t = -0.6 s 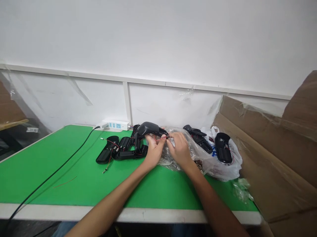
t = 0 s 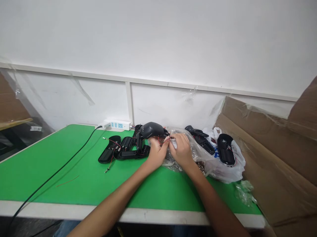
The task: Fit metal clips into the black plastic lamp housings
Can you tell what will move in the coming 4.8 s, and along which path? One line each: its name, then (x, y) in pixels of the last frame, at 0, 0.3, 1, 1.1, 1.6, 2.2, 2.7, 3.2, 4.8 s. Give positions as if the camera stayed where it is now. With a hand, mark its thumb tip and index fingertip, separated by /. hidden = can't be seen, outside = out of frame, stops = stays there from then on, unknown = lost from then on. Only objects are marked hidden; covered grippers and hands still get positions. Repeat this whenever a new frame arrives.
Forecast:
black plastic lamp housing with wires: (154, 130) (154, 131) (161, 130) (162, 130) (167, 135) (178, 140) (174, 141) (182, 127) (211, 138)
black plastic lamp housing with wires: (139, 142) (139, 142) (139, 142) (139, 142) (139, 142) (139, 142) (139, 142) (139, 142) (145, 135)
left hand: (169, 138)/(159, 130) (169, 138)/(158, 129) (159, 126)/(164, 131) (158, 126)/(165, 130) (164, 129)/(171, 135) (181, 151)/(178, 143) (172, 141)/(175, 139) (173, 142)/(173, 134) (144, 138)/(140, 129)
right hand: (171, 140)/(168, 137) (170, 140)/(166, 138) (169, 141)/(171, 134) (170, 140)/(172, 134) (180, 134)/(179, 128) (176, 136)/(174, 127) (178, 134)/(176, 126) (181, 129)/(185, 122) unknown

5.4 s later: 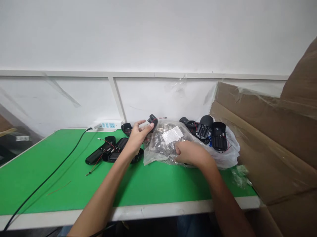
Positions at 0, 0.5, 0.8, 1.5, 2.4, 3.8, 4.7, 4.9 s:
black plastic lamp housing with wires: (149, 125) (148, 132) (150, 133) (143, 137) (153, 132) (153, 133) (150, 127) (153, 129)
left hand: (152, 124)/(146, 120) (144, 123)/(154, 121) (146, 124)/(156, 123) (143, 125)/(154, 123) (152, 126)/(161, 122) (153, 125)/(160, 125) (153, 123)/(159, 127) (158, 125)/(160, 128)
right hand: (181, 160)/(178, 157) (177, 162)/(174, 165) (176, 162)/(173, 164) (183, 161)/(182, 159) (185, 160)/(187, 160) (192, 159)/(190, 155) (167, 124)/(169, 124) (165, 129)/(168, 127)

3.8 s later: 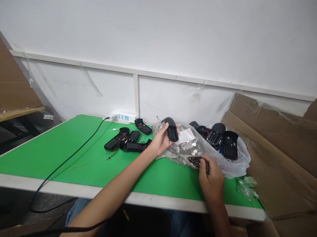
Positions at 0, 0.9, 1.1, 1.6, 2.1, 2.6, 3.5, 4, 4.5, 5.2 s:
black plastic lamp housing with wires: (171, 130) (168, 124) (170, 126) (173, 127) (171, 122) (171, 122) (169, 125) stops
small metal clip: hidden (182, 126) (178, 126) (183, 126) (180, 130) (178, 132) (175, 133) hidden hidden hidden
left hand: (169, 123)/(175, 124) (169, 121)/(173, 125) (173, 124)/(173, 127) (179, 135)/(176, 128) (180, 136)/(175, 122) (181, 138)/(176, 122) (175, 135)/(171, 127) stops
right hand: (202, 161)/(200, 156) (182, 124)/(183, 125) (180, 128)/(181, 127) (183, 126)/(183, 126) (180, 129)/(179, 130) (178, 131)/(178, 132) (178, 137)/(175, 132) (176, 137)/(171, 134) stops

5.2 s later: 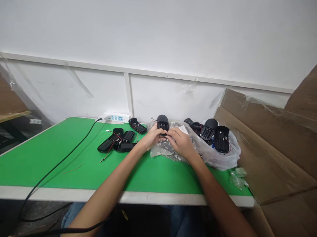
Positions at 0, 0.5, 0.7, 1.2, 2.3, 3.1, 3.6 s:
black plastic lamp housing with wires: (163, 124) (162, 125) (162, 125) (162, 122) (156, 124) (154, 121) (156, 120)
left hand: (167, 132)/(164, 126) (166, 131)/(163, 126) (164, 127)/(166, 127) (169, 126)/(170, 127) (173, 132)/(168, 124) (171, 129)/(166, 122) (153, 118)/(165, 119)
right hand: (168, 137)/(164, 134) (168, 137)/(164, 135) (169, 136)/(165, 133) (168, 135)/(170, 129) (172, 134)/(170, 132) (169, 134)/(171, 132) (173, 133)/(174, 126)

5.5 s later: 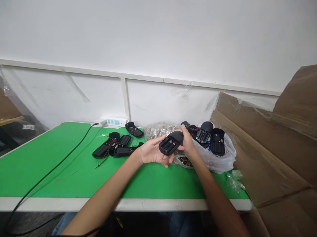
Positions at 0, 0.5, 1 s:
left hand: (167, 135)/(182, 152) (164, 130)/(170, 143) unknown

